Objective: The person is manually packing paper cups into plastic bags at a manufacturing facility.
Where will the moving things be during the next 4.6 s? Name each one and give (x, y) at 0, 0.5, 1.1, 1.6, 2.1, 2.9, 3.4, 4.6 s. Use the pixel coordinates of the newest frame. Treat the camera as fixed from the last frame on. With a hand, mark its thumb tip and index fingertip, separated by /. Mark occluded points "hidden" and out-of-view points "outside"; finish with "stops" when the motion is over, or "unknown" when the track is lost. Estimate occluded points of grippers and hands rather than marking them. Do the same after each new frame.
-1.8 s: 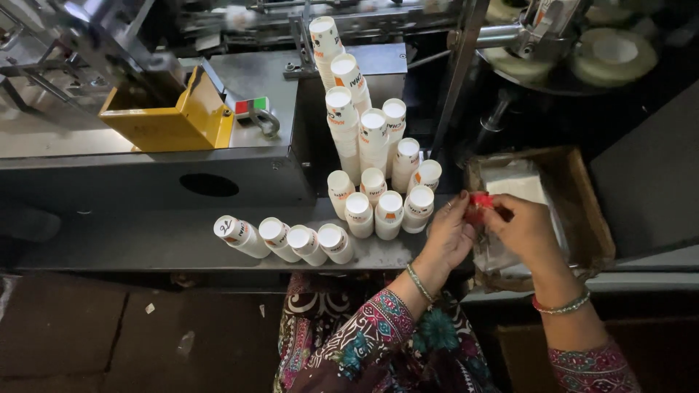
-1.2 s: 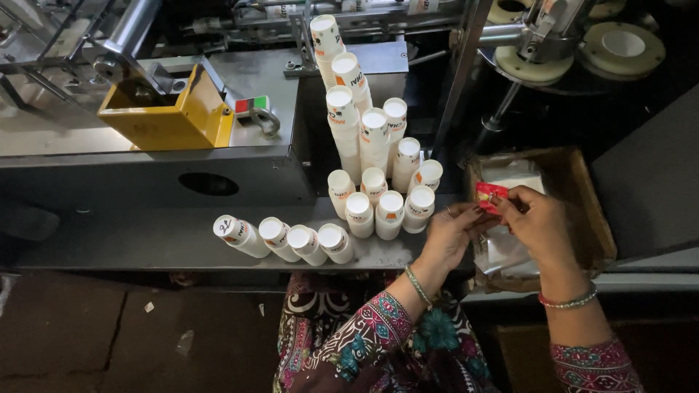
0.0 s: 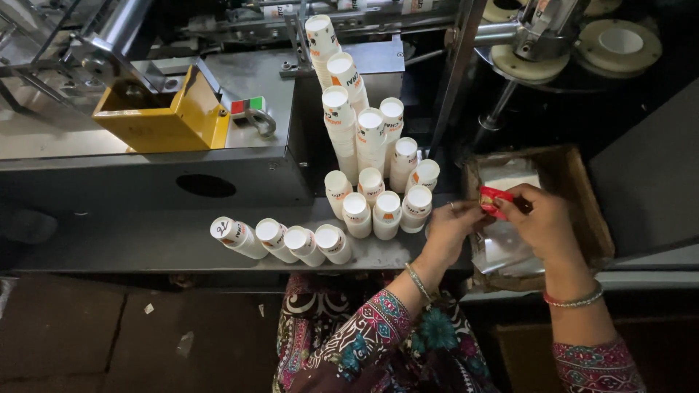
small red packet: (495, 202) (507, 206) (508, 212) hidden hidden hidden hidden hidden
clear plastic bag: hidden hidden hidden hidden hidden (500, 248) (399, 295) (392, 316)
right hand: (498, 203)/(501, 198) (499, 209)/(503, 198) (515, 199)/(514, 192) (561, 164)/(561, 163) (553, 184)/(548, 166) (525, 219)/(517, 218) (419, 297)/(414, 297) (389, 298)/(389, 288)

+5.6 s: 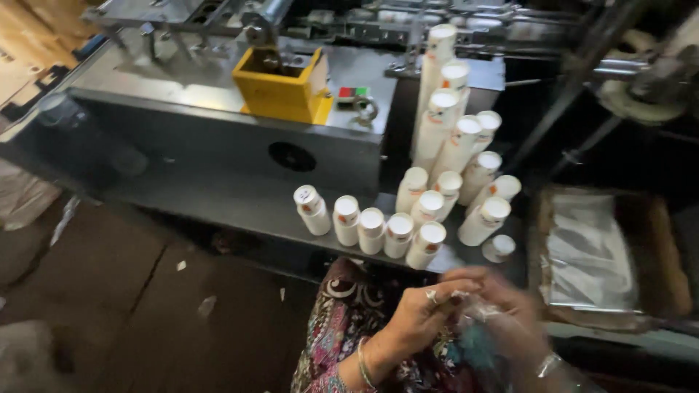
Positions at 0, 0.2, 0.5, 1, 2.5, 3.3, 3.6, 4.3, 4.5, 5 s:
clear plastic bag: (477, 333) (465, 333) (468, 343) (458, 260) hidden hidden hidden hidden hidden hidden
clear plastic bag: hidden hidden hidden hidden hidden (525, 292) (474, 314) (450, 334) (451, 332) (505, 279)
left hand: (447, 294)/(464, 281) (438, 291)/(450, 279) (450, 305)/(447, 307) (419, 250)/(424, 247) (475, 297)/(476, 295) (488, 263)/(491, 256) (459, 272)/(452, 274) (438, 311)/(440, 305) (450, 299)/(447, 289) (436, 275)/(437, 267)
right hand: (470, 305)/(469, 283) (467, 311)/(463, 314) (461, 298)/(466, 299) (448, 230)/(444, 229) (597, 268)/(596, 259) (552, 291)/(550, 290) (495, 297)/(493, 294) (452, 281)/(451, 256) (454, 304)/(447, 293) (580, 253)/(561, 262)

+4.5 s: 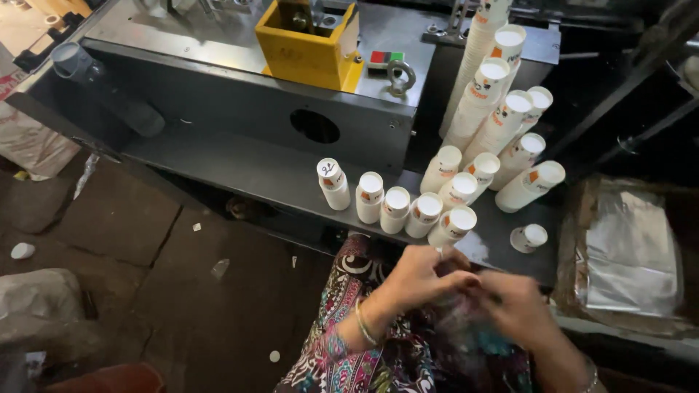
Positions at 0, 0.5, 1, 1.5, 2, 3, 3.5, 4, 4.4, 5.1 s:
stack of white paper cups: (452, 227) (452, 227) (452, 227) (452, 227) (452, 227) (446, 293) (484, 335) hidden hidden hidden
clear plastic bag: (470, 319) (536, 269) (497, 344) (481, 312) (490, 330) (439, 312) (479, 338) hidden hidden hidden
clear plastic bag: hidden hidden hidden hidden hidden hidden hidden hidden (634, 238) (532, 259)
left hand: (472, 287)/(469, 276) (457, 260)/(458, 251) (490, 299)/(484, 292) (471, 289)/(473, 275) (465, 287)/(462, 302) (438, 254)/(438, 249) (492, 322)/(496, 295) (557, 353)/(583, 361) (546, 348)/(575, 354) (507, 252)/(507, 248)
right hand: (474, 290)/(467, 279) (633, 249)/(606, 257) (509, 320)/(492, 288) (490, 296)/(481, 279) (485, 297)/(484, 294) (469, 245)/(470, 239) (526, 285)/(533, 283) (639, 280)/(636, 273) (620, 240)/(621, 233) (558, 293)/(560, 292)

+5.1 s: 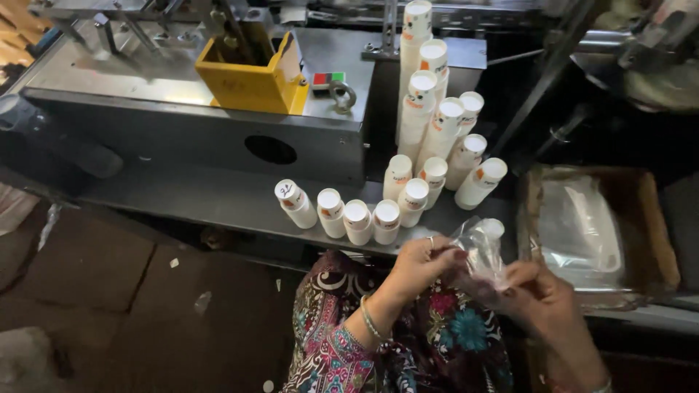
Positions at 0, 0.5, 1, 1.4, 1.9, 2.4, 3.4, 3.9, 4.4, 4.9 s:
stack of white paper cups: (412, 202) (412, 202) (408, 203) (412, 233) (412, 233) (412, 233) (412, 233) (418, 284) (441, 326) hidden
clear plastic bag: (481, 260) (450, 295) (437, 328) (434, 323) (462, 293) (475, 308) (459, 317) (426, 302) (443, 316) hidden
clear plastic bag: hidden hidden hidden hidden (380, 330) hidden hidden hidden (398, 326) (398, 326)
left hand: (457, 256)/(458, 252) (425, 270)/(427, 265) (417, 295)/(408, 294) (416, 305)/(409, 304) (435, 337)/(432, 331) (395, 266)/(402, 273) (423, 286)/(423, 285) (400, 266)/(400, 262) (443, 309)/(450, 292) (435, 288)/(436, 283)
right hand: (508, 288)/(510, 288) (495, 308)/(489, 310) (414, 216)/(417, 200) (424, 252)/(425, 232) (479, 266)/(474, 262) (509, 267)/(496, 259) (437, 257)/(439, 258) (422, 245)/(420, 241) (463, 270)/(461, 262) (568, 340)/(572, 328)

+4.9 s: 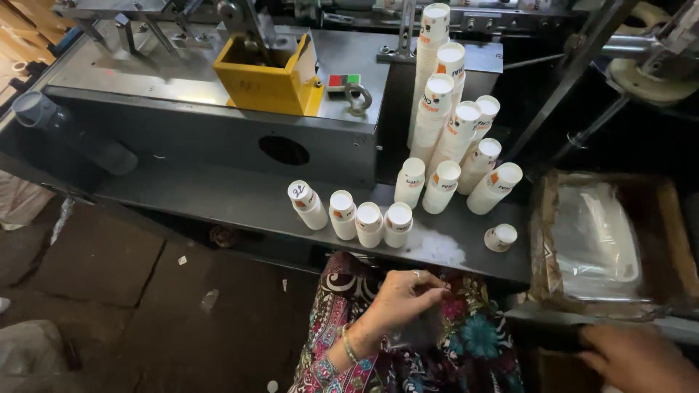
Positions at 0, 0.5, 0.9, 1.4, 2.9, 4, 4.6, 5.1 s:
stack of white paper cups: (441, 187) (437, 189) (427, 236) (427, 236) (427, 236) (427, 236) (434, 313) (452, 348)
clear plastic bag: (415, 331) (415, 331) (405, 329) (445, 312) (446, 344) (471, 283) (431, 329) (456, 352)
left hand: (445, 293)/(446, 288) (424, 289)/(423, 290) (418, 278)/(423, 282) (395, 250)/(415, 259) (441, 301)/(435, 297) (427, 273)/(431, 269) (421, 269)/(423, 262) (474, 334)/(471, 314)
right hand: (579, 354)/(585, 342) (442, 187)/(450, 175) (450, 251)/(452, 235) (466, 313)/(450, 299) (463, 326)/(456, 322) (458, 241)/(455, 243) (446, 275)/(439, 268) (483, 323)/(493, 314)

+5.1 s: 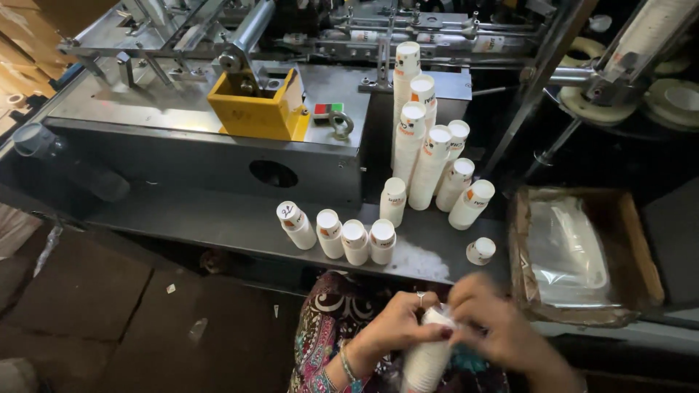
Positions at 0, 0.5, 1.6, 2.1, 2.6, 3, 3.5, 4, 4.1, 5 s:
stack of white paper cups: (471, 204) (471, 204) (471, 204) (471, 204) (471, 204) (471, 204) (471, 204) (415, 302) (419, 315) hidden
clear plastic bag: hidden hidden (554, 236) (540, 267) (489, 329) (466, 341) (450, 288) (437, 302) (419, 333) hidden
left hand: (449, 336)/(447, 318) (436, 303)/(436, 300) (434, 318)/(432, 312) (450, 292)/(454, 294) (454, 295)/(458, 292) (433, 299)/(435, 311) (420, 280)/(421, 276) (395, 284)/(395, 281) (400, 285)/(401, 281) (447, 296)/(448, 296)
right hand: (455, 324)/(463, 315) (530, 292)/(534, 285) (541, 257)/(537, 251) (561, 276)/(550, 265) (486, 307)/(478, 306) (466, 296)/(462, 300) (437, 256)/(435, 257) (421, 273)/(420, 265) (420, 272)/(419, 269) (567, 349)/(566, 343)

